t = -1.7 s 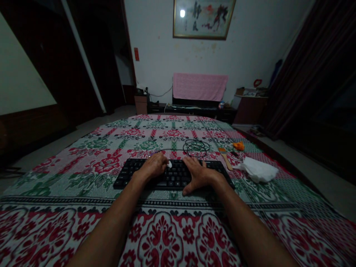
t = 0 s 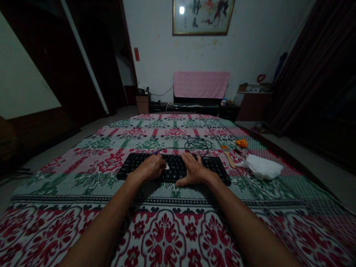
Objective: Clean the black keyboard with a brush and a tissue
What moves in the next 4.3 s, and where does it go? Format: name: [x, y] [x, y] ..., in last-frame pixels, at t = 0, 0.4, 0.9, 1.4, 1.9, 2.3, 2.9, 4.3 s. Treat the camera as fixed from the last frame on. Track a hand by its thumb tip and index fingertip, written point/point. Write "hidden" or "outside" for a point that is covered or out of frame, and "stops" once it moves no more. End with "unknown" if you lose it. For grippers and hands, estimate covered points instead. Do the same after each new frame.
small white tissue wad: [167, 167] [168, 167] [165, 171] [165, 167] [165, 165] [164, 169] [162, 169] [175, 157]
left hand: [163, 167]/[165, 170] [163, 167]/[166, 171] [160, 171]/[164, 174] [160, 167]/[163, 169] [162, 166]/[165, 168] [161, 169]/[164, 171] [156, 170]/[161, 172] [169, 157]/[171, 159]

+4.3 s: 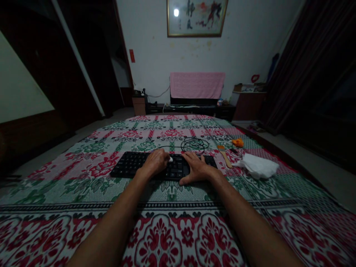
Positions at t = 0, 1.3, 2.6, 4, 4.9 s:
small white tissue wad: [170, 159] [173, 153] [170, 158] [166, 163] [165, 166]
left hand: [165, 159]/[166, 161] [169, 155]/[172, 156] [167, 158]/[171, 159] [162, 165]/[167, 166] [159, 167]/[165, 169]

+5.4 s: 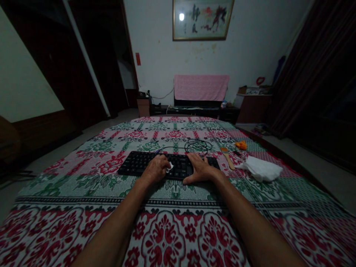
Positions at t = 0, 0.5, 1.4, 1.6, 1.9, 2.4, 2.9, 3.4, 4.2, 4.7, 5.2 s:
small white tissue wad: [170, 167] [168, 167] [169, 171] [165, 169] [165, 171] [170, 171] [175, 169] [173, 165] [175, 162] [183, 158] [175, 162]
left hand: [164, 167]/[171, 169] [163, 166]/[169, 169] [164, 170]/[169, 171] [160, 168]/[166, 169] [160, 171]/[166, 172] [167, 170]/[172, 172] [172, 168]/[176, 169] [169, 164]/[172, 163] [173, 159]/[172, 160] [171, 159]/[175, 157] [168, 163]/[170, 160]
right hand: [185, 184]/[186, 154] [184, 183]/[184, 153] [184, 182]/[184, 155] [184, 182]/[184, 155] [184, 182]/[184, 155] [184, 182]/[184, 155] [184, 182]/[184, 155] [184, 182]/[184, 155] [179, 159]/[176, 160] [183, 152]/[180, 150] [178, 161]/[177, 164]

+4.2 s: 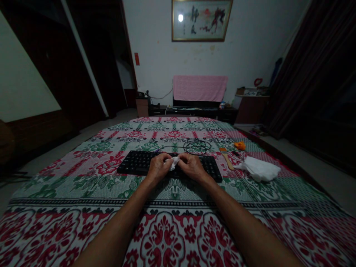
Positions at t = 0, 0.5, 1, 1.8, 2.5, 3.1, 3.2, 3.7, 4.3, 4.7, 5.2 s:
small white tissue wad: [174, 162] [182, 159] [174, 163] [180, 159] [179, 156] [181, 155] [183, 152] [177, 157] [178, 156] [183, 154] [185, 153]
left hand: [173, 159]/[171, 161] [170, 160]/[174, 157] [167, 163]/[169, 160] [172, 165]/[172, 159] stops
right hand: [178, 160]/[176, 161] [182, 152]/[179, 150] [177, 161]/[176, 165] [183, 157]/[184, 160] [181, 153]/[182, 155] [183, 152]/[182, 153] [183, 151]/[181, 152] [181, 154]/[180, 154] [183, 154]/[180, 155] [185, 153]/[182, 152] [187, 153]/[184, 153]

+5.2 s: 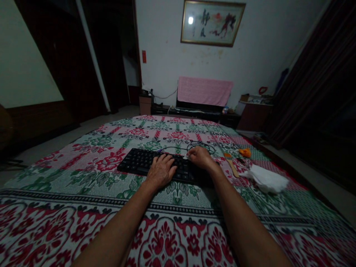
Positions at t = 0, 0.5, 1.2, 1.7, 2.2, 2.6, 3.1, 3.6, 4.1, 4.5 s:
small white tissue wad: [189, 156] [187, 159] [186, 161] [187, 163] [182, 158] [181, 166] [178, 166] [178, 166] [182, 168] [180, 175]
right hand: [191, 156]/[187, 155] [191, 159]/[189, 159] [190, 160]/[189, 161] [191, 164]/[190, 164] [186, 158]/[184, 159] [186, 166]/[182, 165] [184, 166]/[179, 166] [184, 167]/[180, 167] [187, 169]/[183, 170] [185, 174]/[181, 175]

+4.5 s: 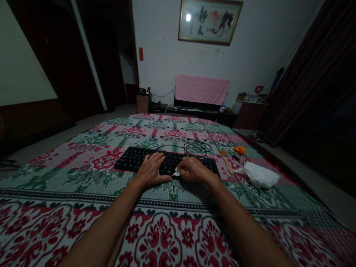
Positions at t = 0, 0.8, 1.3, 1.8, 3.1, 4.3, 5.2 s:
small white tissue wad: [177, 172] [182, 166] [186, 171] [185, 158] [184, 156] [178, 157] [194, 153]
right hand: [181, 171]/[178, 172] [187, 166]/[183, 166] [188, 170]/[186, 172] [191, 159]/[188, 159] [189, 158]/[187, 160] [185, 156]/[181, 156] [196, 152]/[192, 149]

